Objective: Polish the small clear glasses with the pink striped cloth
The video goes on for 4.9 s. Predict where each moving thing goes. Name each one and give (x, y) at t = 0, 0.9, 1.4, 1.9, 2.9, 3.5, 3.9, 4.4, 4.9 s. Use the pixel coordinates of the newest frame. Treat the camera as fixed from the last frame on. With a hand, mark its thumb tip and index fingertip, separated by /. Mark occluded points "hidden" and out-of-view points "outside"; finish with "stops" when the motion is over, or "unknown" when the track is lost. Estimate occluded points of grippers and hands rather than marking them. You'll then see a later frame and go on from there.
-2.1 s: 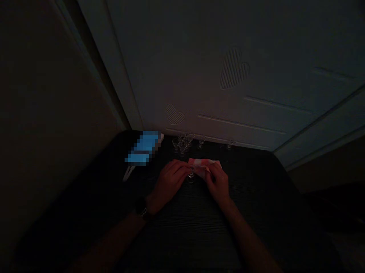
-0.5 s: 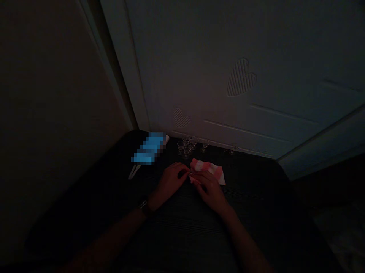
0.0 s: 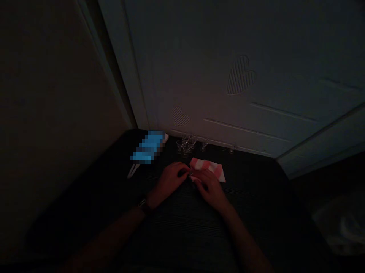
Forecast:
pink and white striped cloth: (208, 169) (209, 170) (209, 170) (208, 170) (209, 172) (209, 170) (207, 176) (204, 178) (207, 178)
left hand: (187, 173)/(191, 172) (189, 173)/(192, 173) (188, 174)/(192, 173) (187, 174)/(192, 173) (188, 171)/(190, 170) (185, 167)/(187, 165) (184, 166)/(186, 165) (191, 173)/(192, 172) (190, 179)/(196, 172)
right hand: (197, 181)/(191, 175) (198, 182)/(192, 177) (198, 181)/(191, 175) (198, 181)/(191, 176) (198, 183)/(195, 183) (204, 177)/(199, 176) (207, 177)/(202, 180) (213, 171)/(208, 172) (225, 168)/(220, 164)

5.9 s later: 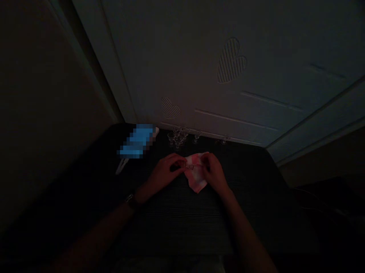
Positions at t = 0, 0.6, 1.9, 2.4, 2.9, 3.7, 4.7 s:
right hand: (204, 166)/(201, 160) (211, 164)/(210, 156) (200, 164)/(199, 165) (200, 164)/(198, 163) (198, 166)/(195, 164) (199, 166)/(195, 165) (201, 164)/(198, 162)

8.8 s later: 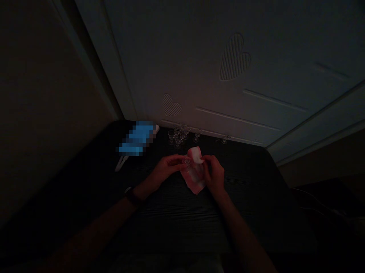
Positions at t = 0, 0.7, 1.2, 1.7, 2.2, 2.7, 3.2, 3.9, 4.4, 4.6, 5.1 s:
left hand: (186, 166)/(190, 160) (192, 175)/(194, 172) (189, 168)/(190, 162) (189, 169)/(192, 164) (189, 169)/(192, 165) (189, 167)/(192, 163) (188, 165)/(192, 164) (185, 163)/(188, 165) (189, 167)/(191, 167) stops
right hand: (205, 163)/(201, 160) (198, 168)/(195, 166) (196, 169)/(194, 169) (198, 170)/(194, 167) (197, 170)/(193, 169) (198, 171)/(193, 170) (195, 171)/(188, 167) (199, 173)/(189, 166) (199, 171)/(191, 165) (199, 170)/(193, 164) (192, 174)/(187, 162)

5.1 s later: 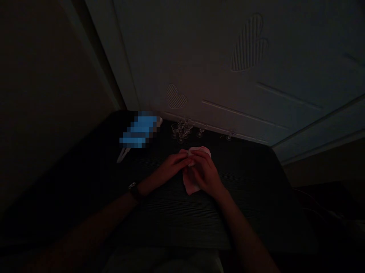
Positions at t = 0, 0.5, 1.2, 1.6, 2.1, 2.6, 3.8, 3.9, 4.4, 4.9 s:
left hand: (192, 161)/(194, 164) (191, 161)/(195, 162) (193, 165)/(196, 164) (192, 164)/(196, 160) (191, 161)/(195, 162) (192, 164)/(195, 165) (188, 158)/(193, 161) (189, 158)/(193, 160) (190, 159)/(194, 146) (190, 159)/(196, 152)
right hand: (194, 169)/(190, 157) (195, 168)/(192, 156) (197, 166)/(195, 154) (195, 170)/(192, 156) (201, 169)/(194, 162) (198, 168)/(196, 164) (194, 168)/(189, 161) (195, 168)/(190, 162) stops

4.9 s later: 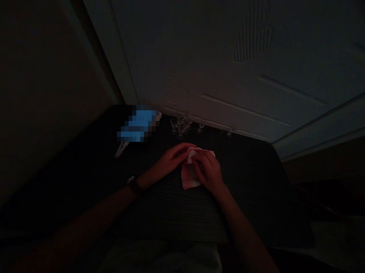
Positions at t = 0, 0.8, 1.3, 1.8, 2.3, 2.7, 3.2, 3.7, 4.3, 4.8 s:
left hand: (190, 154)/(196, 147) (190, 154)/(197, 149) (192, 158)/(197, 149) (192, 161)/(196, 150) (192, 162)/(195, 147) (191, 162)/(195, 146) (191, 159)/(196, 147) (191, 158)/(195, 147) (188, 158)/(197, 148) (187, 158)/(195, 150)
right hand: (196, 163)/(191, 159) (193, 163)/(186, 159) (197, 162)/(193, 157) (194, 161)/(193, 152) (193, 161)/(193, 151) (192, 162)/(191, 151) (194, 161)/(192, 152) (191, 164)/(190, 152) (192, 162)/(193, 152) (193, 160)/(197, 150)

